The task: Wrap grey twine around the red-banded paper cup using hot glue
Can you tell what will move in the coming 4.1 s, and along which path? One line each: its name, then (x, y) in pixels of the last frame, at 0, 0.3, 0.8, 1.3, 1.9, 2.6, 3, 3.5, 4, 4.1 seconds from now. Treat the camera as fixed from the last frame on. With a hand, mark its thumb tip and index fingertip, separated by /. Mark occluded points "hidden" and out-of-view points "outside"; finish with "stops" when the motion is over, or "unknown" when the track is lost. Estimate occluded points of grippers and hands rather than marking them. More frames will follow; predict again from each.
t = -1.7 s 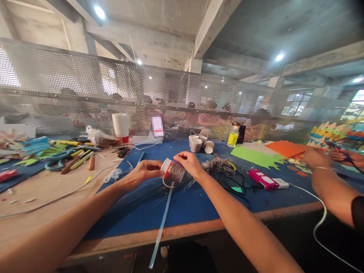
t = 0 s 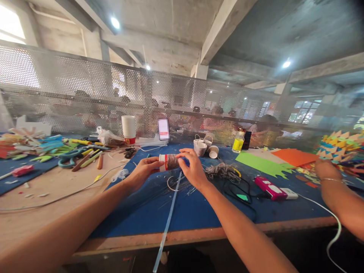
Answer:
twine-wrapped red-banded paper cup: (170, 162) (168, 159) (166, 157) (162, 156) stops
blue hot glue gun with long glue stick: (184, 164) (184, 165) (185, 163) (196, 152) (184, 154) (175, 160) stops
left hand: (166, 162)/(169, 163) (164, 161)/(166, 161) (162, 160)/(164, 158) (157, 155)/(160, 154) (159, 158)/(159, 156) (161, 160)/(162, 157) stops
right hand: (182, 160)/(177, 158) (191, 167)/(189, 161) (191, 166)/(191, 162) (190, 154)/(191, 153) (180, 158)/(179, 157) (172, 167)/(173, 165) stops

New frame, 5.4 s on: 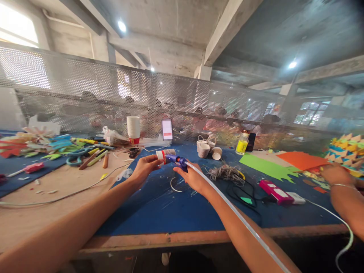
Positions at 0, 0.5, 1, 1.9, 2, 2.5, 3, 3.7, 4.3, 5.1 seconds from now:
twine-wrapped red-banded paper cup: (166, 155) (166, 155) (165, 155) (164, 154) (164, 154) (164, 154) (163, 156) (166, 156) (173, 163) (173, 164)
blue hot glue gun with long glue stick: (179, 162) (179, 161) (179, 162) (179, 162) (179, 162) (178, 162) (187, 156) (188, 167) stops
left hand: (164, 160)/(166, 158) (164, 159)/(165, 157) (163, 159)/(165, 156) (163, 158)/(164, 156) (163, 158)/(164, 156) (163, 158)/(164, 156) (161, 158)/(159, 157) (163, 159)/(163, 156) (172, 166)/(175, 163) (173, 167)/(176, 165)
right hand: (175, 169)/(178, 167) (175, 169)/(178, 166) (175, 169)/(178, 167) (175, 170)/(178, 168) (175, 170)/(178, 168) (175, 170)/(178, 168) (182, 160)/(183, 160) (194, 172)/(195, 165) (174, 167)/(173, 163) (175, 167)/(175, 166)

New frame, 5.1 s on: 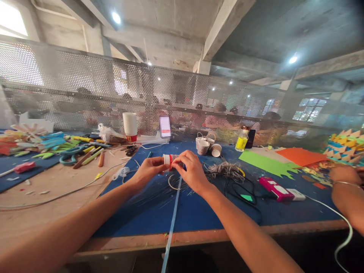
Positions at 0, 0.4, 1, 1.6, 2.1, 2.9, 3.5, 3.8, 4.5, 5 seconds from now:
twine-wrapped red-banded paper cup: (172, 162) (174, 165) (174, 166) (175, 167) (175, 167) (177, 167) (173, 159) stops
left hand: (171, 165)/(174, 163) (172, 168)/(175, 167) (173, 170)/(175, 171) (173, 170)/(175, 171) (173, 171)/(176, 171) (172, 170)/(174, 170) (168, 162)/(170, 160) stops
right hand: (174, 165)/(174, 164) (175, 162)/(176, 162) (176, 161)/(177, 162) (177, 162)/(177, 162) (176, 162)/(178, 162) (187, 153)/(181, 155) (179, 158)/(181, 151) (179, 159)/(182, 149) (178, 161)/(181, 149) (176, 163)/(180, 151)

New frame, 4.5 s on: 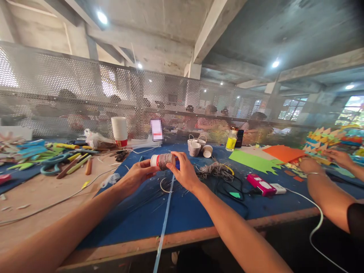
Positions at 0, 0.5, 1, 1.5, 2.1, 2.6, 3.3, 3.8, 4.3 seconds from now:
twine-wrapped red-banded paper cup: (162, 162) (160, 162) (162, 163) (162, 165) (162, 166) (155, 164) (154, 164) (153, 166) (152, 166)
left hand: (160, 168)/(162, 162) (161, 169)/(162, 164) (161, 171)/(162, 166) (161, 170)/(162, 165) (160, 171)/(162, 165) (157, 167)/(159, 162) (156, 166)/(157, 162) (155, 164)/(154, 162) (150, 160)/(146, 158)
right hand: (169, 164)/(171, 153) (167, 167)/(170, 154) (167, 167)/(171, 155) (167, 168)/(170, 157) (168, 168)/(171, 158) (181, 156)/(180, 153) (212, 168)/(206, 167) (212, 159)/(212, 162) (209, 167)/(206, 166)

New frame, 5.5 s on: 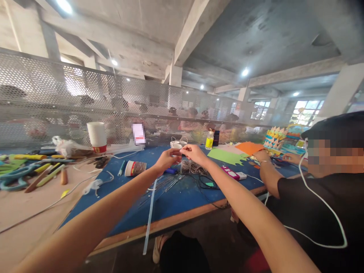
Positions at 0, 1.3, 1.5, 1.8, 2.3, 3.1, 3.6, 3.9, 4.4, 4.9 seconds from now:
left hand: (183, 157)/(183, 151) (171, 153)/(170, 149) (178, 157)/(174, 157) (166, 149)/(166, 152) (160, 153)/(159, 151) (168, 146)/(168, 148) (115, 148)/(120, 147) (172, 152)/(169, 148) (190, 160)/(184, 163) (179, 152)/(176, 154)
right hand: (181, 151)/(181, 153) (180, 152)/(177, 152) (174, 153)/(171, 154) (184, 152)/(182, 154) (186, 150)/(183, 152) (190, 150)/(189, 153) (192, 151)/(192, 153) (187, 151)/(186, 153) (184, 153)/(184, 154) (186, 160)/(183, 158)

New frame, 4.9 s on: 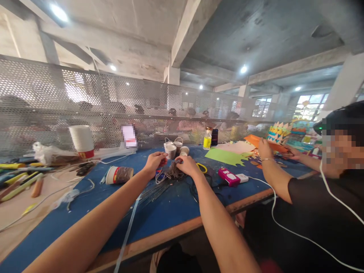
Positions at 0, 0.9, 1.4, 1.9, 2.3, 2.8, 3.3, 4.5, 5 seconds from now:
tangled bundle of grey twine: (173, 171) (176, 164) (176, 165) (176, 164) (172, 168) (178, 164) (182, 155) (170, 170) (176, 169)
left hand: (170, 153)/(167, 156) (169, 160)/(169, 161) (173, 160)/(171, 160) (169, 156)/(166, 161) (170, 155)/(168, 158) (176, 161)/(173, 164) (174, 160)/(172, 162) (166, 153)/(166, 156) (162, 153)/(163, 155)
right hand: (179, 162)/(177, 160) (182, 148)/(179, 154) (181, 149)/(179, 153) (191, 145)/(184, 147) (174, 156)/(172, 153) (183, 148)/(179, 150) (194, 143)/(185, 142) (170, 159)/(169, 157) (182, 150)/(181, 151)

